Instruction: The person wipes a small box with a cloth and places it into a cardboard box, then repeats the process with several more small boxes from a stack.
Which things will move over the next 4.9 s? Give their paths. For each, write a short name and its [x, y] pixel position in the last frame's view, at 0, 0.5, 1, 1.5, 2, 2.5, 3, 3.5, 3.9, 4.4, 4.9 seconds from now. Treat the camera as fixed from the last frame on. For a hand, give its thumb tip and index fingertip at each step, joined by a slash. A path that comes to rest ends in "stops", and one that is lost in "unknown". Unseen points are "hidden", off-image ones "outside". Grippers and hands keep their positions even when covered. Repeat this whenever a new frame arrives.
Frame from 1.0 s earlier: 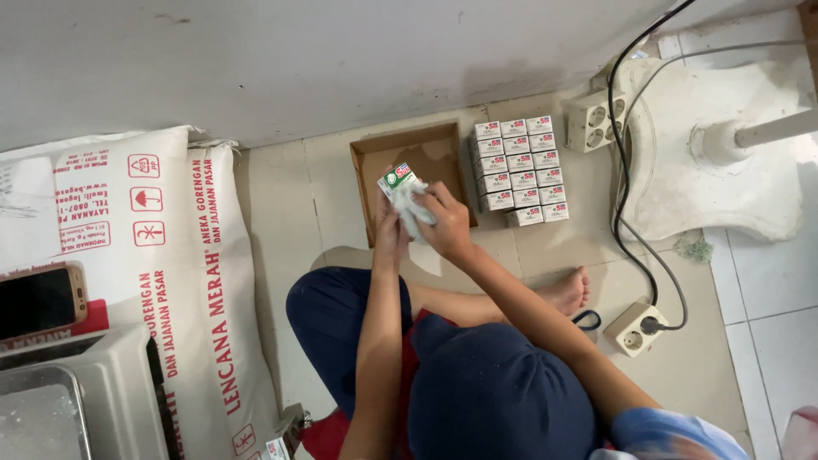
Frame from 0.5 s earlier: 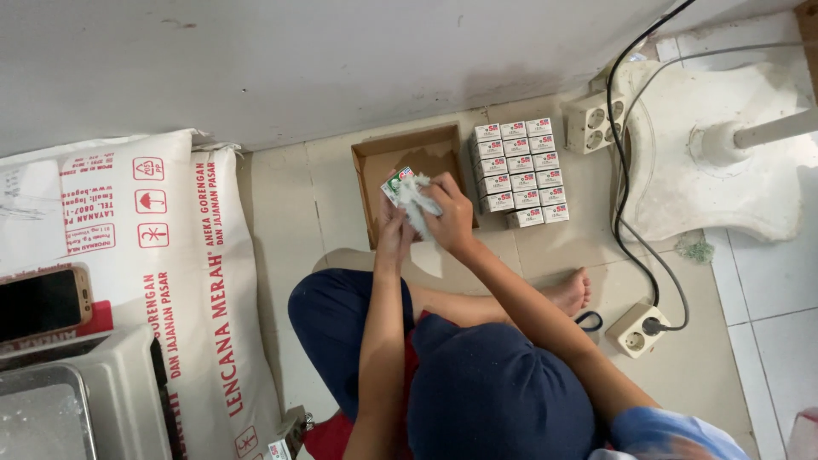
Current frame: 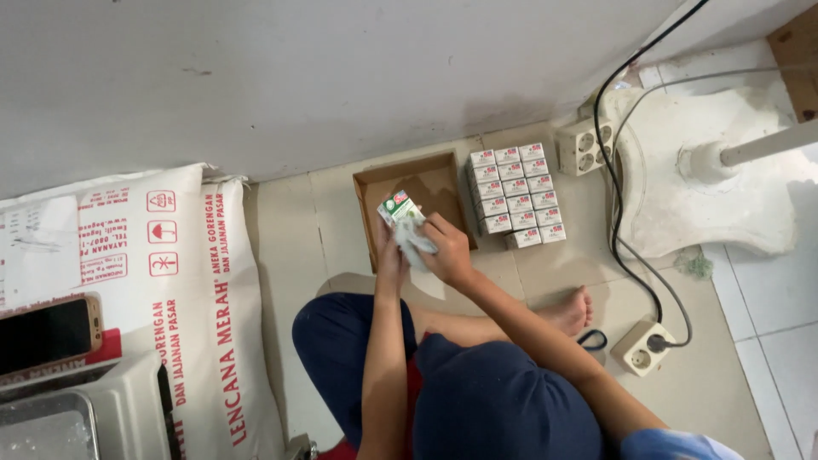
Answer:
small green and white box: [401, 213] [409, 216] [411, 219] [410, 220] [412, 213] [415, 224] [415, 214] [411, 221] [412, 214] [413, 222] [414, 225]
white wiping cloth: [412, 239] [421, 231] [424, 222] [426, 216] [418, 231] [430, 209] [414, 232] [426, 214] [416, 232] [426, 211] [419, 214]
left hand: [401, 216]/[382, 198] [399, 216]/[397, 195] [407, 214]/[396, 197] [405, 213]/[393, 198] [402, 219]/[399, 195] [417, 213]/[402, 195] [406, 215]/[406, 194] [406, 215]/[408, 193] [400, 219]/[402, 196] [410, 216]/[407, 195] [407, 222]/[411, 203]
right hand: [414, 239]/[419, 237] [428, 229]/[425, 225] [438, 223]/[422, 217] [432, 221]/[424, 212] [426, 230]/[415, 223] [436, 217]/[428, 206] [426, 232]/[413, 224] [431, 218]/[422, 210] [424, 230]/[413, 223] [431, 217]/[423, 211] [430, 220]/[421, 211]

